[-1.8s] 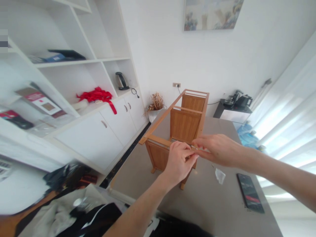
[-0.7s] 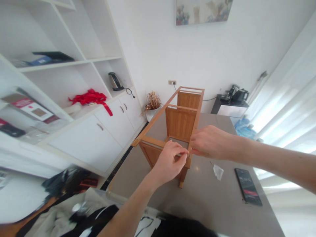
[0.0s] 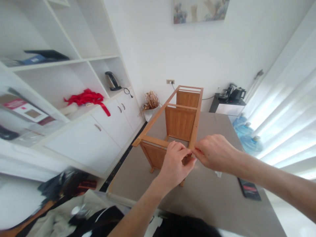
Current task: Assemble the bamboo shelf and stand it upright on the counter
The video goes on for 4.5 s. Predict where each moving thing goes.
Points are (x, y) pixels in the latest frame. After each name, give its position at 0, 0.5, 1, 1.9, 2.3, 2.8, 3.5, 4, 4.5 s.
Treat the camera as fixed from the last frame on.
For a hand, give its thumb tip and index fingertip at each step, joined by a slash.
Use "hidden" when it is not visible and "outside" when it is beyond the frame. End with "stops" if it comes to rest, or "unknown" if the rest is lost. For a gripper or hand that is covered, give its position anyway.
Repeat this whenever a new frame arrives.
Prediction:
small metal hex key: (192, 151) (191, 152) (184, 139) (160, 153) (159, 154) (158, 153) (158, 152) stops
left hand: (193, 159)/(193, 159) (184, 155)/(186, 152) (149, 144)/(155, 141) (160, 158)/(169, 151) (159, 158)/(168, 151) (160, 158)/(168, 152) (158, 156)/(162, 150) (160, 155)/(164, 158) (159, 153)/(161, 162)
right hand: (197, 149)/(205, 157) (195, 150)/(203, 158) (189, 137)/(197, 145) (163, 151)/(168, 155) (163, 151)/(171, 156) (165, 151)/(171, 157) (161, 152)/(168, 155) (163, 151)/(169, 157) (165, 149)/(166, 152)

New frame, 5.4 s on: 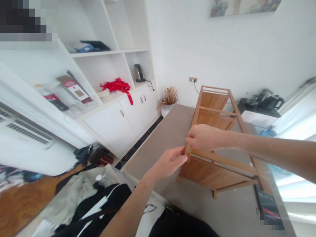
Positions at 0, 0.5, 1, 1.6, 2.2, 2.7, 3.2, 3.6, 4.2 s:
small metal hex key: (189, 148) (190, 143) (191, 147) (191, 150) (190, 149) (190, 147) (193, 142) (187, 149) (191, 139)
left hand: (187, 158)/(192, 158) (186, 157)/(192, 162) (185, 156)/(190, 163) (185, 156)/(191, 162) (185, 155)/(194, 152) (186, 156)/(193, 151) (193, 148)/(193, 143) (196, 145)/(198, 151) (197, 144)/(200, 149)
right hand: (190, 141)/(194, 148) (195, 145)/(194, 142) (193, 144)/(199, 144) (195, 141)/(199, 143) (192, 148)/(195, 144) (191, 149)/(196, 146) (198, 143)/(193, 143) (197, 141)/(195, 145) (196, 139)/(197, 145)

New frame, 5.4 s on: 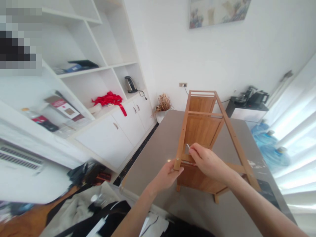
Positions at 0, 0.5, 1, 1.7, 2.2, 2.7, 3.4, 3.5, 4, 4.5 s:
small metal hex key: (188, 147) (234, 119) (228, 129) hidden hidden hidden hidden hidden hidden hidden
small metal screw: hidden hidden hidden (229, 168) (224, 164) (207, 142) (173, 101) (173, 100) (173, 104) (175, 108)
left hand: (183, 170)/(187, 164) (188, 121)/(189, 124) (183, 123)/(183, 125) (183, 122)/(182, 125) (183, 121)/(182, 125) (180, 114)/(182, 116) (173, 103)/(174, 106) (173, 100)/(174, 104) (172, 107)/(173, 110) (172, 115)/(175, 117)
right hand: (193, 151)/(194, 158) (229, 122)/(231, 127) (229, 130)/(226, 133) (235, 165)/(235, 169) (226, 167)/(226, 170) unknown

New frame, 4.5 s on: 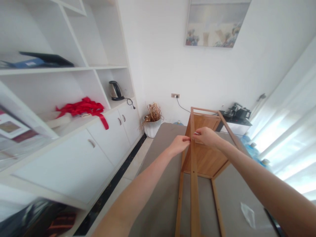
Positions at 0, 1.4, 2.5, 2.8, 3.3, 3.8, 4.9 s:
small metal hex key: hidden (202, 139) (203, 140) (204, 141) (207, 143) (211, 144) (253, 148)
left hand: (189, 143)/(192, 146) (196, 142)/(202, 141) (200, 141)/(196, 141) (202, 143)/(197, 141) (200, 144)/(199, 147) (202, 147)/(203, 148) (241, 153)/(239, 153)
right hand: (194, 137)/(199, 140) (205, 143)/(204, 142) (204, 146)/(204, 145) (204, 147)/(205, 146) (209, 139)/(208, 145) (216, 146)/(211, 149) (255, 148)/(253, 147)

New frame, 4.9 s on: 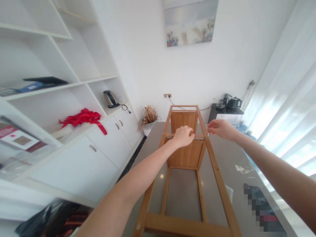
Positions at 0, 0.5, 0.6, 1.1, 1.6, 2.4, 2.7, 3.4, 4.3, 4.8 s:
left hand: (194, 136)/(194, 136) (197, 136)/(195, 141) (198, 136)/(195, 141) (198, 137)/(196, 141) (197, 136)/(195, 141) (216, 146)/(203, 142) (223, 145)/(207, 139) (219, 144)/(209, 142) (203, 135)/(199, 141) (203, 135)/(199, 140)
right hand: (208, 130)/(208, 130) (209, 132)/(209, 132) (209, 131)/(210, 132) (210, 135)/(211, 136) (210, 135)/(213, 138) unknown

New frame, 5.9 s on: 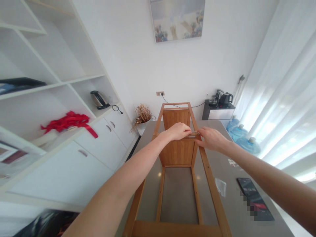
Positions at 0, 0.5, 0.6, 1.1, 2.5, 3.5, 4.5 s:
left hand: (191, 133)/(191, 137) (192, 131)/(191, 133) (192, 130)/(192, 132) (193, 128)/(188, 130) (202, 129)/(197, 131) (205, 130)/(201, 131) (196, 137)/(194, 138)
right hand: (198, 139)/(200, 138) (198, 142)/(198, 138) (197, 141)/(199, 138) (198, 142)/(199, 138) (201, 145)/(201, 145) (201, 143)/(201, 144) (205, 131)/(203, 133)

